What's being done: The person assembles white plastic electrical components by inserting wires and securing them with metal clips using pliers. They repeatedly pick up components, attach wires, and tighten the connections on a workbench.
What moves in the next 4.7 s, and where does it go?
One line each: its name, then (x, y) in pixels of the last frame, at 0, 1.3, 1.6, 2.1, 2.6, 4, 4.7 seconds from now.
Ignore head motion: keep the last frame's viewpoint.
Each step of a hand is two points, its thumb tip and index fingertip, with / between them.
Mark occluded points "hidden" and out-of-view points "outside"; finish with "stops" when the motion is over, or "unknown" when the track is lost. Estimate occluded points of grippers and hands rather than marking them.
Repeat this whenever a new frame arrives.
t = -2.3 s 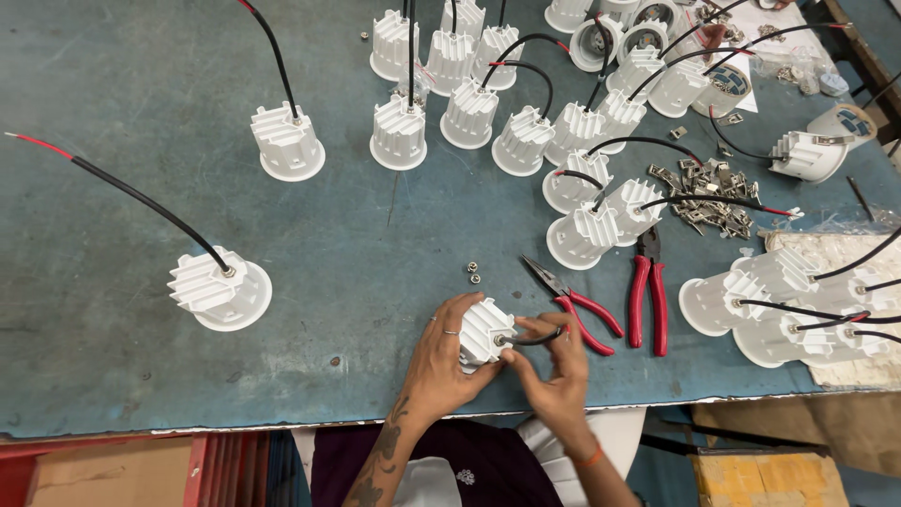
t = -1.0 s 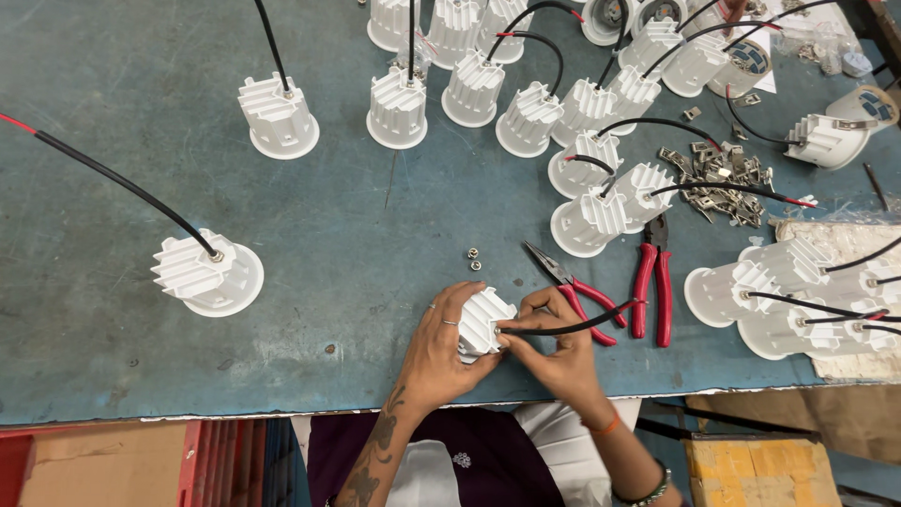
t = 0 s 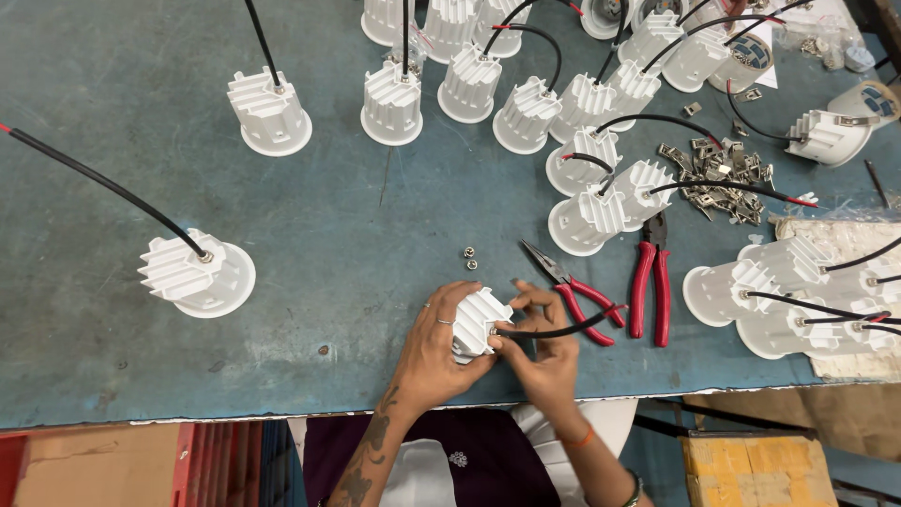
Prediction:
left hand: (492, 352)/(474, 282) (494, 345)/(473, 279) (491, 344)/(469, 277) (484, 352)/(468, 285) (487, 350)/(468, 283) (497, 311)/(504, 303) (489, 301)/(489, 311)
right hand: (490, 342)/(495, 329) (492, 338)/(501, 323) (498, 338)/(501, 320) (481, 348)/(483, 329) (493, 342)/(487, 325) (485, 332)/(486, 307) (478, 335)/(487, 325)

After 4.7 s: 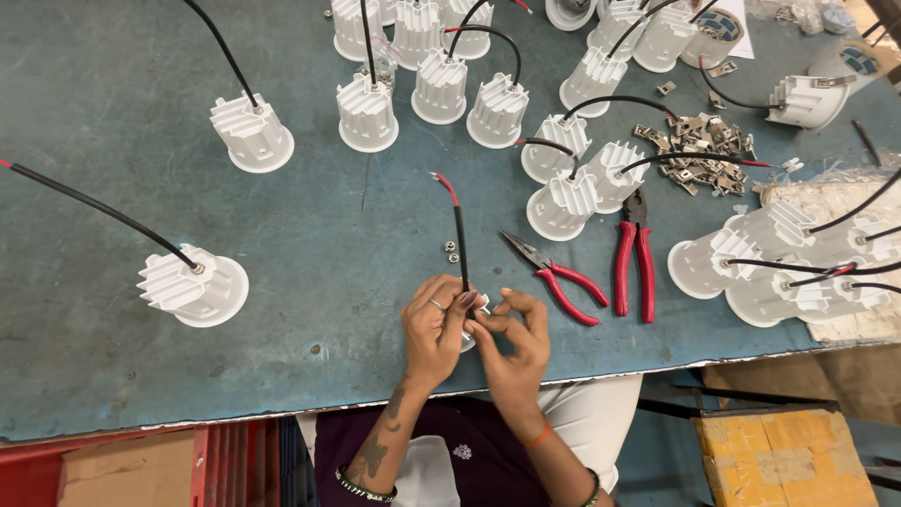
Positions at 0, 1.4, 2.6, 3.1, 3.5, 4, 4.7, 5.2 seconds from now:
white ribbed plastic housing with black cable: (472, 318) (483, 317) (483, 315) (485, 316) (489, 317) (487, 317) (470, 316) (453, 309)
left hand: (471, 290)/(474, 300) (466, 288)/(480, 270) (467, 284)/(484, 272) (469, 284)/(483, 274) (470, 287)/(486, 276) (469, 287)/(486, 276) (481, 336)/(443, 271) (469, 339)/(447, 285)
right hand: (468, 326)/(476, 316) (483, 343)/(488, 325) (492, 339)/(489, 319) (493, 338)/(487, 319) (489, 340)/(496, 319) (498, 341)/(491, 320) (545, 301)/(556, 289) (549, 284)/(567, 283)

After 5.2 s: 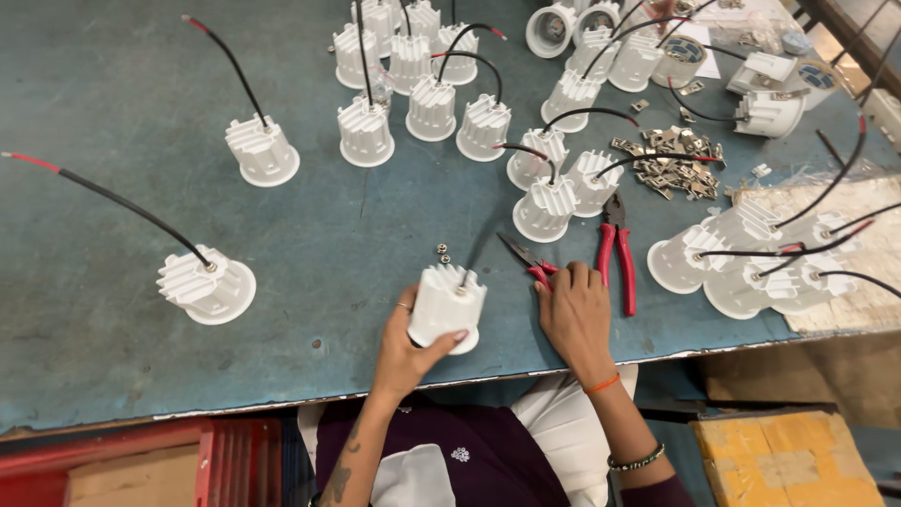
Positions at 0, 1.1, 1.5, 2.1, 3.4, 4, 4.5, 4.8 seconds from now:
white ribbed plastic housing with black cable: (446, 308) (469, 328) (443, 326) (453, 328) stops
red-handled needle-nose pliers: (541, 269) (516, 362) (567, 357) (586, 348) (557, 324) stops
left hand: (461, 336)/(440, 286) (463, 318)/(447, 283) (424, 299)/(438, 284) (439, 295)/(452, 294) (439, 294)/(453, 297) stops
right hand: (539, 287)/(555, 285) (506, 384)/(490, 375) (578, 380)/(580, 356) (629, 378)/(625, 353) (610, 348)/(584, 311) (604, 353)/(576, 319) (603, 351)/(572, 318) (609, 346)/(578, 315)

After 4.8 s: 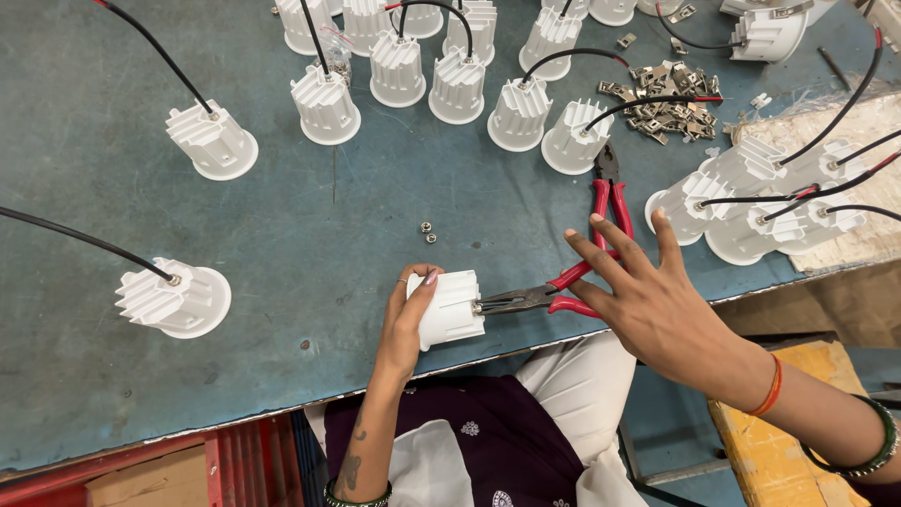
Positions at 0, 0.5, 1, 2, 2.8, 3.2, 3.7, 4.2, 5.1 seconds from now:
white ribbed plastic housing with black cable: (448, 308) (449, 308) (449, 308) (450, 316) (437, 337) (439, 330) (441, 328) (442, 328) (440, 339)
red-handled needle-nose pliers: (550, 296) (549, 299) (553, 300) (556, 328) (542, 365) (544, 326) (540, 326) (544, 330) (547, 343)
left hand: (429, 277)/(443, 279) (431, 278)/(445, 280) (430, 277)/(444, 279) (439, 299)/(441, 290) (424, 338)/(430, 302) (417, 317)/(432, 297) (422, 312)/(435, 295) (422, 311)/(436, 295) (424, 342)/(428, 306)
right hand: (610, 310)/(576, 280) (610, 314)/(575, 282) (619, 323)/(584, 292) (605, 344)/(589, 327) (568, 383)/(576, 399) (591, 340)/(581, 298) (600, 332)/(593, 305) (589, 335)/(599, 303) (608, 364)/(587, 326)

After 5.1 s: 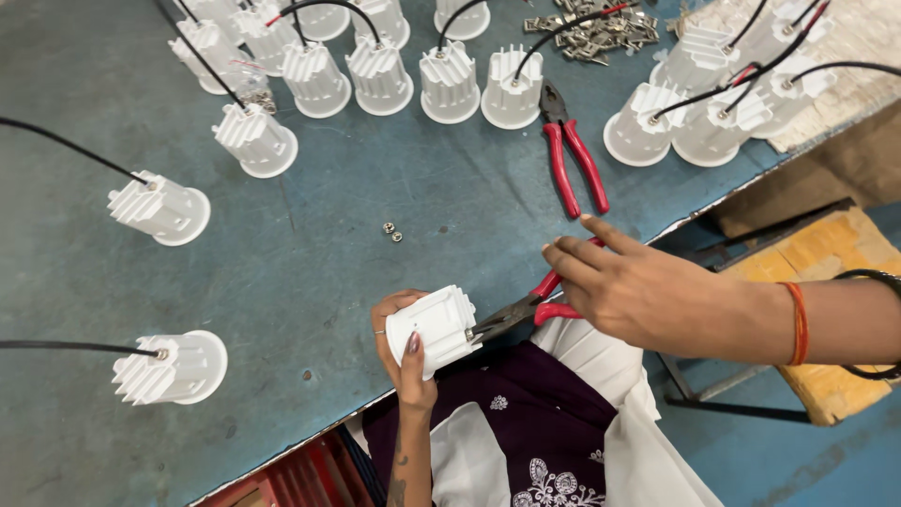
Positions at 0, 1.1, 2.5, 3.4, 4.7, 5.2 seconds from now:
red-handled needle-nose pliers: (536, 303) (535, 302) (530, 323) (527, 311) (514, 311) (514, 310)
left hand: (418, 337)/(414, 301) (419, 343)/(412, 305) (416, 350)/(410, 313) (407, 338)/(409, 304) (396, 333)/(403, 299) (397, 333)/(402, 300)
right hand: (601, 306)/(572, 274) (602, 300)/(571, 277) (545, 339)/(598, 312) (552, 341)/(576, 305) (586, 309)/(574, 281) (584, 318)/(576, 290)

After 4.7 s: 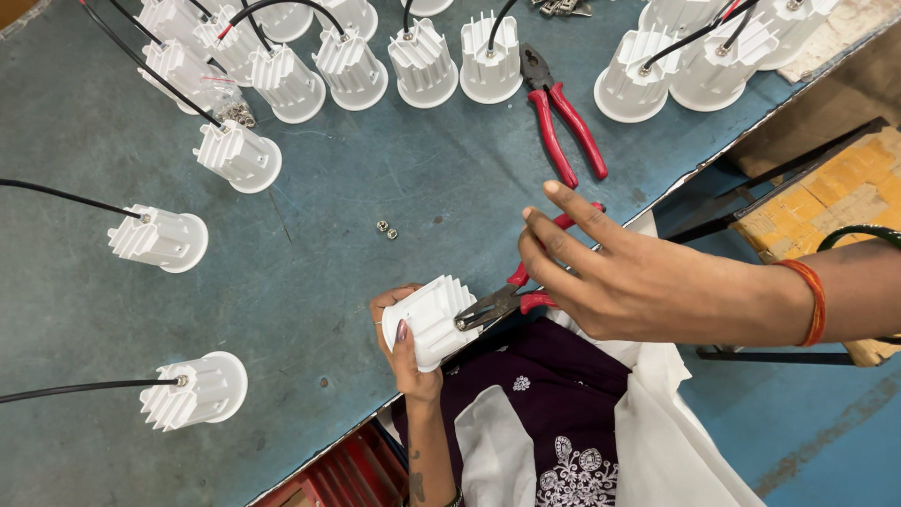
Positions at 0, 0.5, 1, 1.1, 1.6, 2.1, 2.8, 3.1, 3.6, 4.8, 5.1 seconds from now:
red-handled needle-nose pliers: (517, 293) (517, 292) (518, 287) (518, 286) (526, 285) (529, 285) (517, 286) (519, 286) (541, 299) (501, 281) (493, 276)
left hand: (405, 328)/(409, 293) (406, 329)/(408, 294) (407, 329)/(408, 294) (406, 329)/(407, 295) (414, 333)/(413, 297) (415, 330)/(413, 296) (407, 333)/(405, 298) (408, 334)/(405, 298) (425, 337)/(418, 304) (395, 324)/(403, 292) (389, 315)/(404, 288)
right hand: (592, 282)/(575, 254) (591, 291)/(580, 262) (552, 322)/(559, 259) (551, 322)/(564, 263) (550, 310)/(567, 249) (569, 300)/(572, 264) (558, 292)/(539, 245) (549, 298)/(555, 248) (562, 316)/(586, 284) (551, 253)/(518, 233) (545, 250)/(502, 225)

